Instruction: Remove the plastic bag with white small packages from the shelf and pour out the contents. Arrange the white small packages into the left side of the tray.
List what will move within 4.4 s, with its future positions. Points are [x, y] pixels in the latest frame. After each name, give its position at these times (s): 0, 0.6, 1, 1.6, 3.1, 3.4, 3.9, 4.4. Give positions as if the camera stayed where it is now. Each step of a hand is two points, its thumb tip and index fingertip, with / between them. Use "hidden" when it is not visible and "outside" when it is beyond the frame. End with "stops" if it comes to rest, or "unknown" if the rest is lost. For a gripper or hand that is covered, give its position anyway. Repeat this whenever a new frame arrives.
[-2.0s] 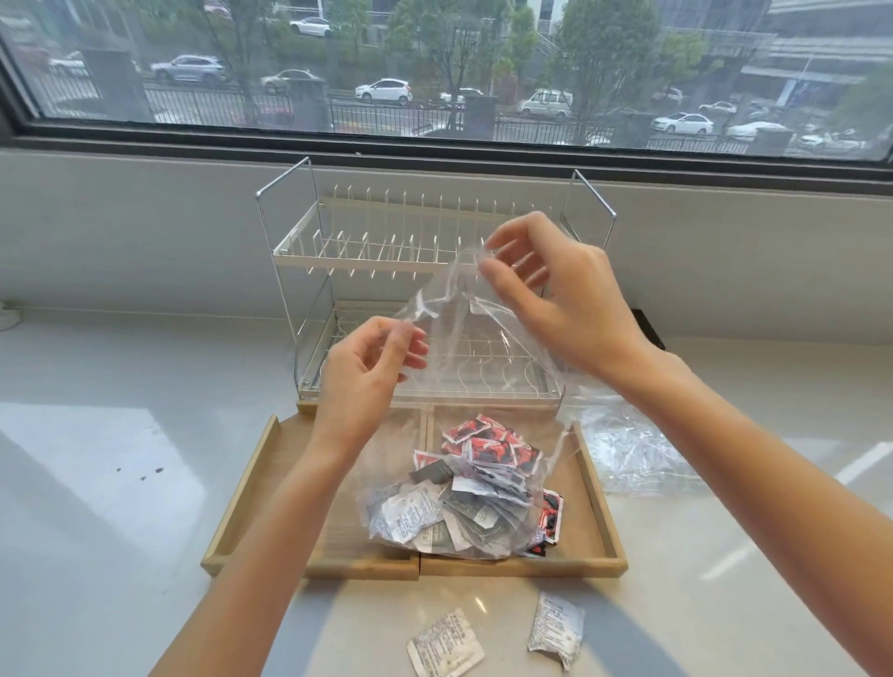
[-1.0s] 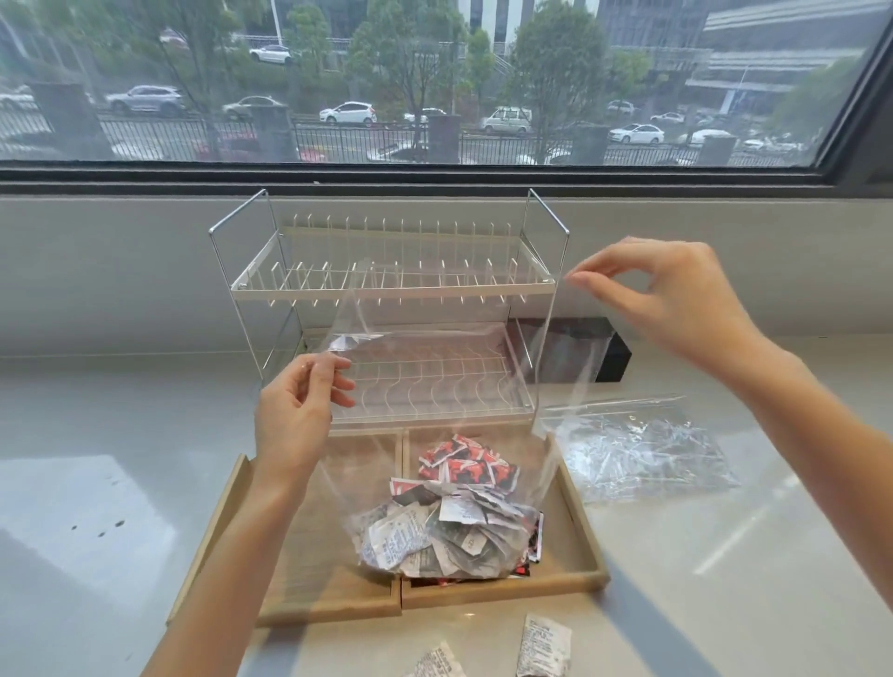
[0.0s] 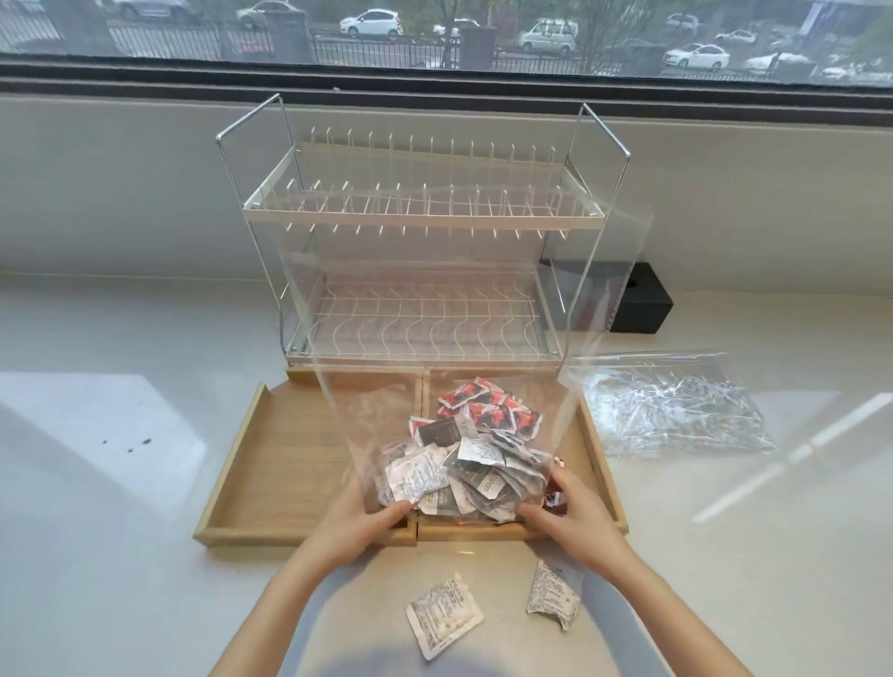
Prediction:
clear plastic bag: [458, 360] [408, 345] [353, 451] [350, 452] [317, 381] [297, 354] [289, 319] [294, 257]
pile of white and gray packets: [460, 475] [436, 440] [391, 487] [377, 479] [352, 412] [343, 411] [346, 437] [346, 437]
left hand: [423, 502]/[384, 435] [360, 453]/[353, 445] [300, 522]/[309, 509] [282, 491]/[284, 507] [190, 350]/[197, 355] [123, 301]/[138, 312] [73, 264]/[76, 256] [60, 278]/[67, 246]
right hand: [514, 505]/[517, 459] [494, 446]/[496, 463] [446, 458]/[453, 494] [428, 425]/[438, 444] [400, 301]/[406, 319] [406, 256]/[405, 279] [431, 221]/[424, 222] [471, 178]/[472, 147]

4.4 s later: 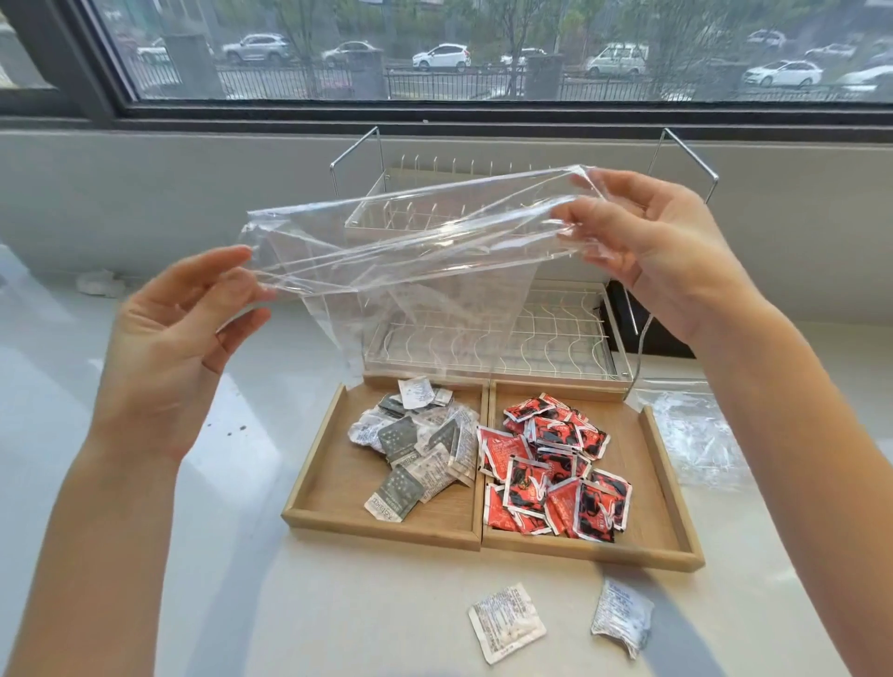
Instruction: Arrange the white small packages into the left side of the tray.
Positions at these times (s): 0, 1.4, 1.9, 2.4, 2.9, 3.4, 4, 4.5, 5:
clear plastic bag: [416, 265] [524, 448] [536, 439] [539, 437] [609, 462] [837, 468] [880, 478] [769, 431] [746, 433]
left hand: [249, 275]/[255, 251] [431, 418]/[437, 434] [440, 414]/[436, 414] [441, 429]/[443, 425] [502, 432]/[512, 370] [694, 411]/[704, 405] [768, 405]/[752, 371] [718, 397]/[667, 353] [736, 404]/[688, 375]
right hand: [574, 200]/[570, 173] [624, 428]/[629, 429] [635, 431]/[630, 426] [664, 429]/[651, 420] [752, 456]/[742, 420] outside outside [822, 392]/[831, 363] [778, 423]/[760, 387]

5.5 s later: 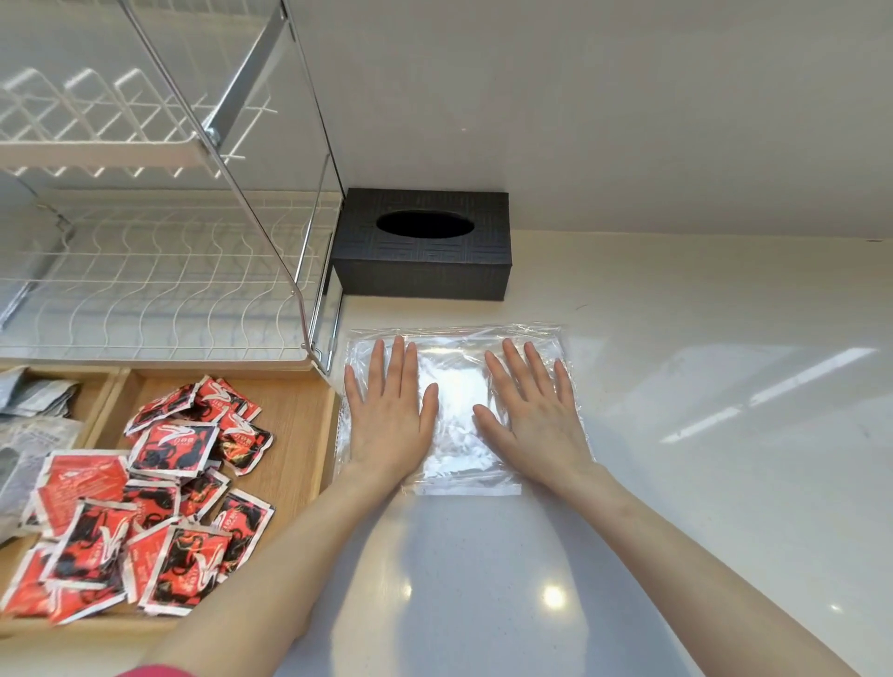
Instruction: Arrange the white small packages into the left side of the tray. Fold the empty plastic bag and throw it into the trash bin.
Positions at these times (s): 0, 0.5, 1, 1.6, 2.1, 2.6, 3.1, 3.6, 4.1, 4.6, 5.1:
flat white packet: outside outside outside outside outside outside outside [4, 524] outside outside outside
crumpled white packet: outside outside outside outside outside outside outside [6, 551] outside outside outside
left hand: [434, 386]/[409, 336] [422, 381]/[404, 339] [370, 435]/[359, 363] outside/[139, 553] outside outside outside outside outside outside [251, 637]/[288, 482]
right hand: [481, 404]/[489, 345] [481, 406]/[487, 351] [464, 447]/[475, 378] [236, 676]/[245, 583] outside outside outside outside outside [57, 581]/[62, 487] [376, 574]/[381, 483]

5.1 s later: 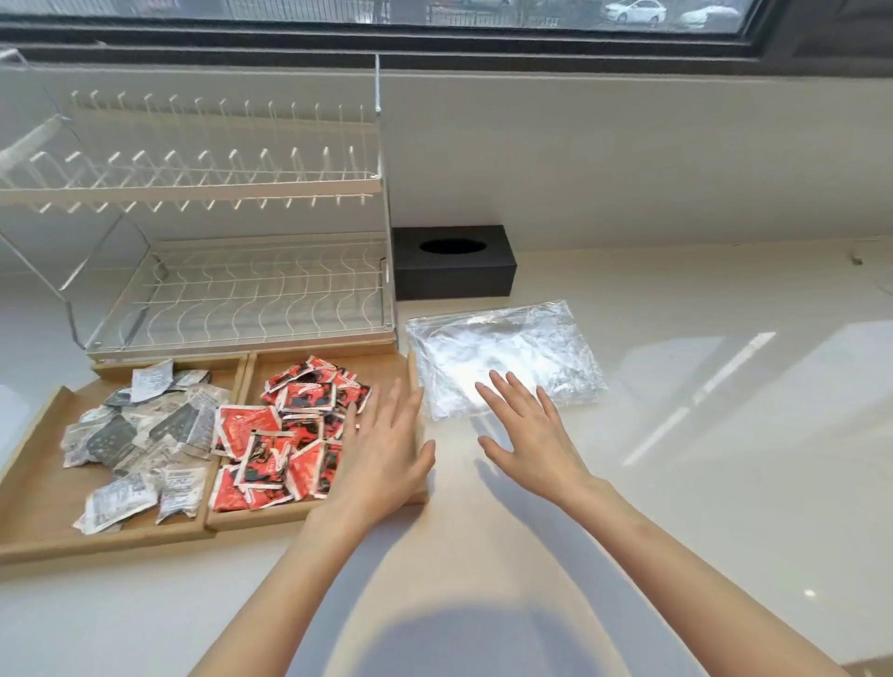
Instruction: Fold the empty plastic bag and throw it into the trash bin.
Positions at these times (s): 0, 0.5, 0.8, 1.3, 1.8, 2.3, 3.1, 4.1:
clear plastic bag: [502, 359] [502, 359] [499, 358] [507, 360] [529, 367] [531, 398] [561, 405] [452, 519]
clear plastic bag: hidden hidden hidden hidden [536, 362] [541, 394] [566, 401] [454, 519]
left hand: [438, 436]/[423, 377] [510, 393]/[503, 349] [498, 398]/[500, 356] [496, 404]/[502, 375] [520, 416]/[509, 412] [524, 428]/[530, 424] [532, 414]/[532, 394] [384, 523]/[396, 511]
right hand: [485, 428]/[479, 373] [581, 392]/[551, 348] [566, 400]/[549, 371] [585, 428]/[584, 403] [593, 416]/[573, 411] [547, 465]/[540, 448] [618, 388]/[594, 393] [512, 462]/[500, 463]

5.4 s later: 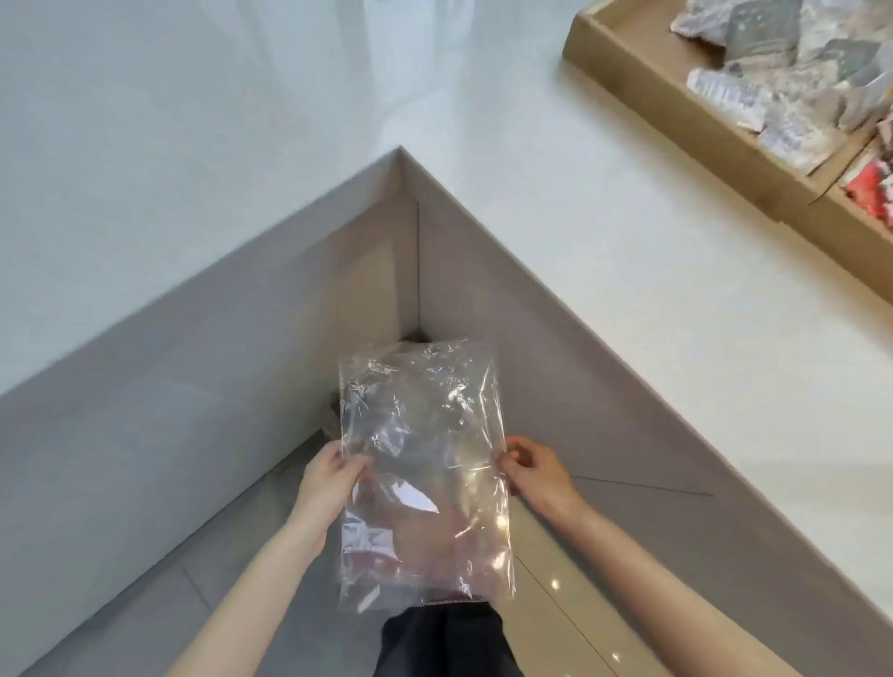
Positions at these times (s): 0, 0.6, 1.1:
clear plastic bag: [423, 475] [415, 445] [408, 437]
clear plastic bag: [423, 472] [415, 445] [408, 437]
left hand: [363, 458]/[366, 446] [375, 453]/[376, 443] [381, 453]/[376, 444]
right hand: [491, 455]/[489, 457] [458, 426]/[459, 416] [446, 430]/[453, 419]

